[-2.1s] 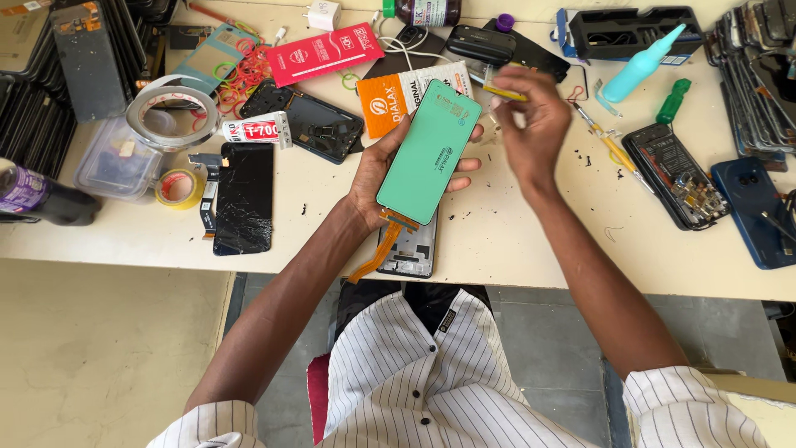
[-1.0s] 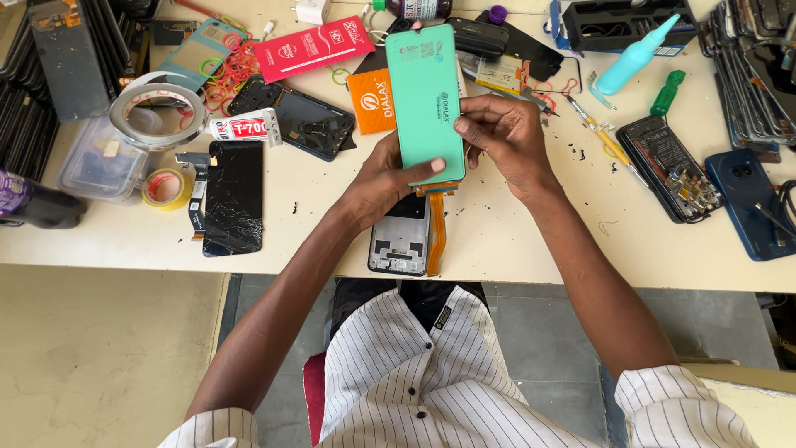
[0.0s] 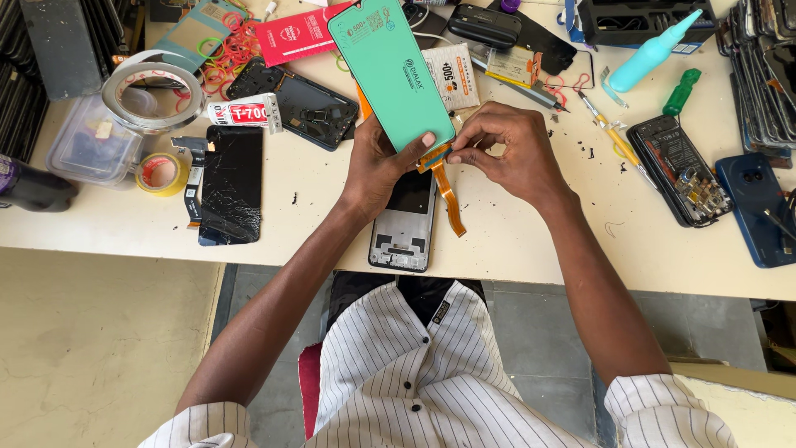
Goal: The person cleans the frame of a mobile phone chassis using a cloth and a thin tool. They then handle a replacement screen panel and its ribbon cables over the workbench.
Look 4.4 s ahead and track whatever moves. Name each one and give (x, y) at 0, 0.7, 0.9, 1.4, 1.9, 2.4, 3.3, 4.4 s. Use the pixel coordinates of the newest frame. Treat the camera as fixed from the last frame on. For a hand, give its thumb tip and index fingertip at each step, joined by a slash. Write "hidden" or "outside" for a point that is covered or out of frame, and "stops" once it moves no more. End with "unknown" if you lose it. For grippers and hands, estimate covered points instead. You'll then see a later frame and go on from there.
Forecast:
green-backed replacement screen panel: (392, 75) (388, 77) (385, 77) (387, 77) (382, 77) (403, 91) (419, 190) (417, 181)
left hand: (431, 138)/(419, 120) (429, 140)/(416, 122) (427, 139)/(413, 120) (430, 138)/(416, 121) (427, 136)/(413, 119) (414, 121)/(424, 117) (421, 115)/(484, 144) (417, 116)/(460, 121)
right hand: (451, 157)/(457, 145) (443, 161)/(452, 150) (444, 158)/(451, 147) (448, 155)/(454, 149) (452, 182)/(459, 173) (503, 119)/(502, 108) (447, 133)/(443, 113) (459, 125)/(456, 115)

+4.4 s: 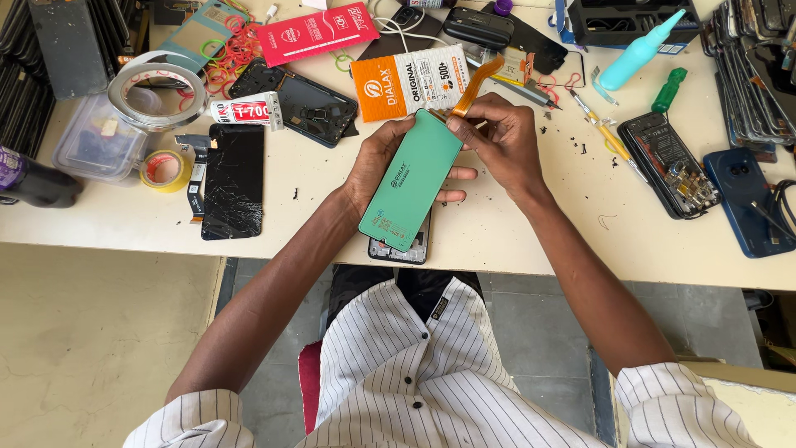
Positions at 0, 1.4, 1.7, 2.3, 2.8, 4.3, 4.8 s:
green-backed replacement screen panel: (410, 179) (412, 180) (412, 180) (413, 183) (414, 185) (419, 190) (425, 188)
left hand: (410, 115)/(453, 120) (404, 109)/(446, 133) (403, 110)/(446, 134) (403, 112)/(442, 138) (413, 116)/(445, 135) (437, 114)/(450, 119) (411, 97)/(467, 125)
right hand: (452, 124)/(448, 114) (447, 134)/(443, 118) (447, 135)/(437, 118) (444, 139)/(437, 123) (446, 153)/(438, 122) (445, 151)/(444, 132) (470, 113)/(454, 118)

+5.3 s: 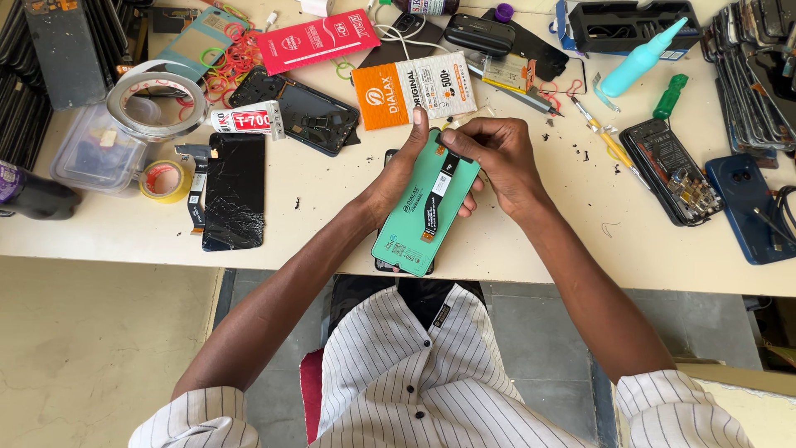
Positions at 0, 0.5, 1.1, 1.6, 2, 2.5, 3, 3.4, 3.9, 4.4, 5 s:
green-backed replacement screen panel: (427, 202) (424, 202) (426, 180) (422, 85) (416, 89) (414, 90) (416, 89) (408, 85) (410, 91) (421, 95) (481, 89)
left hand: (413, 110)/(479, 148) (409, 110)/(475, 146) (381, 98)/(461, 129) (426, 135)/(397, 81) (428, 147)/(390, 79) (435, 158)/(391, 80) (437, 161)/(394, 80) (431, 153)/(383, 80) (430, 153)/(381, 81) (430, 157)/(397, 87) (380, 161)/(415, 124)
right hand: (450, 140)/(451, 148) (444, 139)/(446, 147) (477, 135)/(468, 131) (448, 151)/(459, 123) (446, 154)/(446, 127) (440, 157)/(445, 140) (441, 161)/(449, 146) (441, 153)/(442, 129) (443, 156)/(445, 141) (451, 141)/(457, 112) (499, 103)/(485, 87)

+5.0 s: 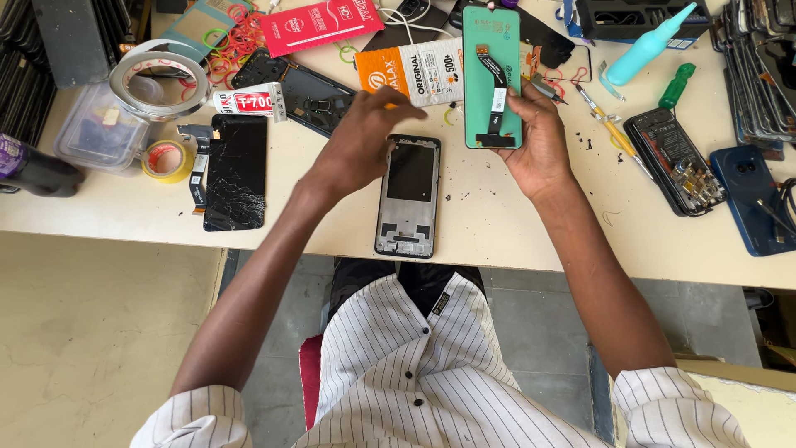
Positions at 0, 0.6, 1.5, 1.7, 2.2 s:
green-backed replacement screen panel: (493, 78) (506, 80) (516, 80) stops
silver and black phone chassis: (408, 197) (411, 198) (423, 162) (464, 183) (442, 153)
left hand: (389, 150)/(425, 113) (431, 203)/(395, 101) (415, 101)/(459, 93) (410, 79)/(510, 104) (400, 71)/(476, 92)
right hand: (511, 92)/(497, 76) (538, 75)/(513, 75) (552, 77)/(510, 75) (553, 79)/(513, 79) (556, 69)/(502, 71)

